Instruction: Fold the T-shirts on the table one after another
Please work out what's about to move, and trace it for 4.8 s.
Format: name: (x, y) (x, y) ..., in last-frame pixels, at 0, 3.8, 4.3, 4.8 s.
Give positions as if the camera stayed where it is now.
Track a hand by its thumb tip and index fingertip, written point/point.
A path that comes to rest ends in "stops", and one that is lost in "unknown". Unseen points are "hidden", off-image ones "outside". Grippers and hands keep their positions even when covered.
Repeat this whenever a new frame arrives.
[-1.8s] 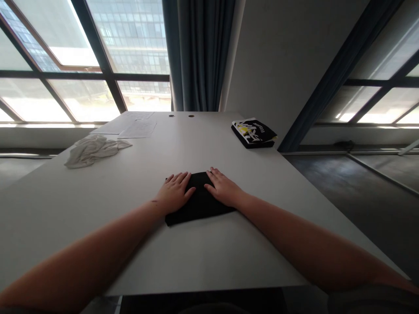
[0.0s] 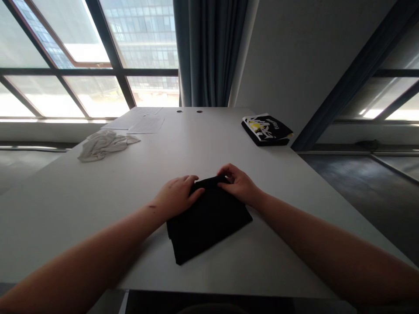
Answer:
plain black T-shirt: (208, 218) (273, 124) stops
white T-shirt: (105, 145) (133, 144) (207, 157) (199, 156)
left hand: (202, 188)/(199, 181) (147, 150)/(144, 152) (196, 173)/(198, 161) (171, 153)/(171, 154)
right hand: (218, 184)/(218, 176) (226, 167)/(222, 167) (217, 173)/(213, 163) (221, 158)/(218, 157)

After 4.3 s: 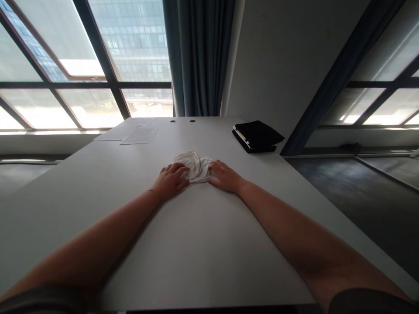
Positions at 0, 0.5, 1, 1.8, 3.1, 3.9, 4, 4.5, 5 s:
white T-shirt: (195, 167) (187, 167) (194, 164) (198, 185) (199, 200) (193, 180) (191, 180) (193, 175) (191, 172)
left hand: (188, 182)/(190, 169) (164, 162)/(164, 164) (161, 156)/(158, 158) (160, 179)/(167, 181) (167, 171)/(167, 167) (150, 168)/(151, 166) (149, 165)/(147, 162) (168, 170)/(168, 165) (177, 178)/(177, 174)
right hand: (209, 181)/(205, 171) (212, 166)/(209, 165) (230, 149)/(231, 151) (216, 203)/(222, 202) (213, 199)/(213, 199) (228, 185)/(232, 188) (229, 184)/(231, 185) (224, 168)/(223, 164) (211, 177)/(206, 173)

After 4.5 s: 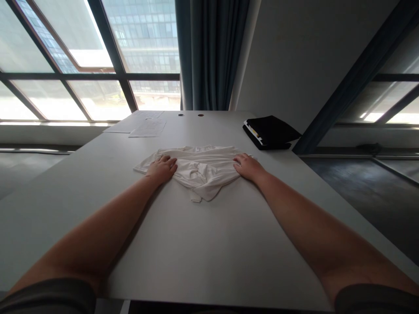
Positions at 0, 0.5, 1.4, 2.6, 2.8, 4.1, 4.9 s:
white T-shirt: (202, 170) (201, 168) (199, 150) (208, 170) (208, 170) (206, 204) (205, 221)
left hand: (177, 165)/(177, 159) (186, 173)/(186, 169) (192, 166)/(188, 165) (187, 201)/(193, 192) (183, 190)/(185, 191) (121, 242)/(122, 246) (167, 191)/(168, 180)
right hand: (235, 164)/(234, 161) (221, 174)/(215, 169) (207, 169)/(200, 160) (236, 199)/(233, 202) (244, 194)/(245, 197) (304, 199)/(295, 209) (241, 182)/(236, 171)

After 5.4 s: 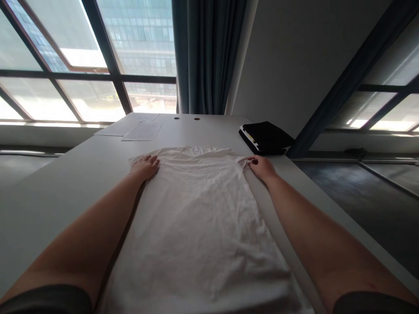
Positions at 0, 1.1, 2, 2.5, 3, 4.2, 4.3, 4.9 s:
white T-shirt: (198, 222) (199, 222) (203, 217) (208, 209) (209, 207) (202, 206) stops
left hand: (158, 160)/(156, 156) (157, 161)/(153, 158) (181, 159)/(179, 155) (186, 144)/(182, 145) (186, 136)/(184, 140) (187, 150)/(184, 144) (187, 149)/(184, 144) (182, 151)/(178, 146)
right hand: (249, 164)/(247, 161) (251, 153)/(250, 148) (222, 157)/(220, 154) (224, 151)/(223, 147) (223, 151)/(222, 147) (210, 147)/(210, 142) (210, 147)/(210, 142) (243, 161)/(247, 156)

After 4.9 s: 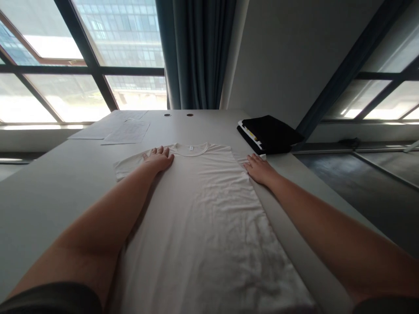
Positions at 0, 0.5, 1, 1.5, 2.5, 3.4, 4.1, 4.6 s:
white T-shirt: (202, 218) (198, 223) (192, 228) (191, 232) (195, 231) stops
left hand: (173, 154)/(169, 148) (151, 156)/(146, 151) unknown
right hand: (244, 163)/(248, 156) (259, 164)/(263, 161) (260, 166)/(264, 167) (265, 165)/(265, 166) (248, 167)/(250, 161) (248, 167)/(249, 160) (258, 166)/(263, 167) (258, 164)/(258, 158)

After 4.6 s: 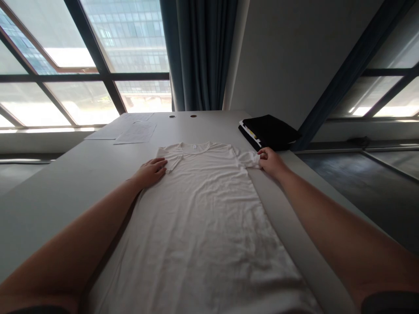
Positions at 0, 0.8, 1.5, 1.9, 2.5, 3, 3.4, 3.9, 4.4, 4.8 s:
white T-shirt: (199, 218) (201, 219) (199, 217) (199, 217) (198, 226) (198, 242) (202, 241) (187, 227) (188, 235) (213, 229)
left hand: (165, 169)/(168, 162) (165, 169)/(168, 162) (170, 171)/(173, 163) (170, 171)/(173, 161) (155, 207)/(163, 190) (130, 293)/(139, 253) outside outside outside outside
right hand: (257, 160)/(257, 154) (256, 152)/(255, 144) (213, 170)/(212, 159) (217, 170)/(214, 160) (228, 201)/(220, 182) (251, 265)/(236, 233) (203, 197)/(202, 192) (150, 159)/(156, 155) (169, 143)/(166, 141) (196, 149)/(195, 145)

